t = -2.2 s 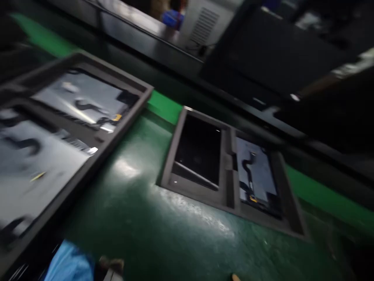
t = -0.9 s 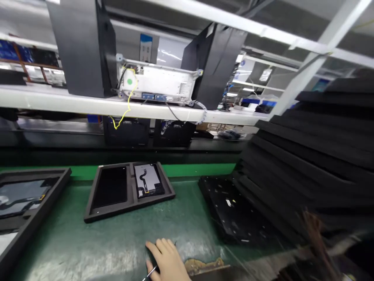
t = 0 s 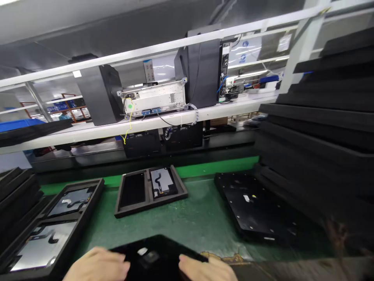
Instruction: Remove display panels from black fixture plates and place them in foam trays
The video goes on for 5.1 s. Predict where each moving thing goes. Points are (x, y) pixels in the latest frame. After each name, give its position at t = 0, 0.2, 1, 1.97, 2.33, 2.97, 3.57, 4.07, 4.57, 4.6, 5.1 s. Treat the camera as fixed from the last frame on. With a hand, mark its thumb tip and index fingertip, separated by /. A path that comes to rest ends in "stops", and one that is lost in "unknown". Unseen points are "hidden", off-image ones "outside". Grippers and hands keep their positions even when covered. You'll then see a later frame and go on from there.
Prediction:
black fixture plate with white label: hidden (184, 251) (185, 232) (185, 236) (186, 233) (184, 227) (183, 223) (185, 232) (182, 238) (183, 237) (176, 233)
small metal pry tool: outside outside (232, 279) (219, 271) (219, 264) (212, 274) outside (227, 248) (251, 209) (235, 201) (149, 178)
silver-backed display panel with flex cable: hidden hidden hidden hidden hidden hidden hidden hidden (213, 191) (204, 191) (139, 188)

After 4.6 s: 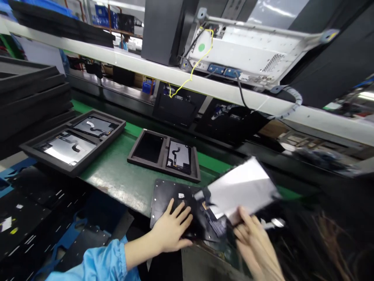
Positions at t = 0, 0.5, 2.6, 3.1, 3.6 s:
black fixture plate with white label: (182, 208) (174, 200) (180, 206) (221, 231) (290, 274)
small metal pry tool: (272, 224) (169, 144) (215, 215) (258, 268) outside
silver-backed display panel with flex cable: (238, 194) (155, 147) (151, 143) stops
left hand: (193, 242)/(193, 215) (192, 229)/(192, 216) (155, 214)/(154, 195) unknown
right hand: (237, 207)/(242, 221) (162, 144)/(162, 147) (208, 211)/(212, 209) unknown

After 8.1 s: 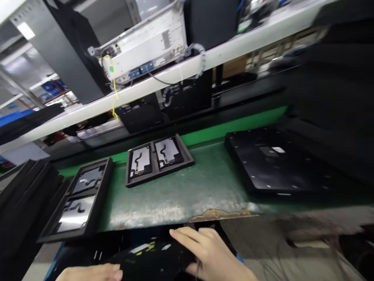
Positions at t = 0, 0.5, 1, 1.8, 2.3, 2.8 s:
black fixture plate with several yellow stickers: (149, 261) (198, 202) (192, 196) stops
small metal pry tool: hidden (229, 232) (249, 225) (235, 223) (228, 222) (233, 220)
right hand: (183, 263)/(172, 234) (226, 222)/(228, 211) (232, 220)/(234, 213) unknown

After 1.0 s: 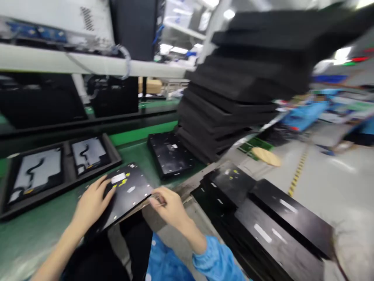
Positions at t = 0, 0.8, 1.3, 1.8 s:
small metal pry tool: (159, 201) (151, 204) (147, 206) (151, 203)
left hand: (112, 189)/(113, 181) (128, 175)/(125, 168) (129, 179)/(127, 169) (127, 208)/(133, 190)

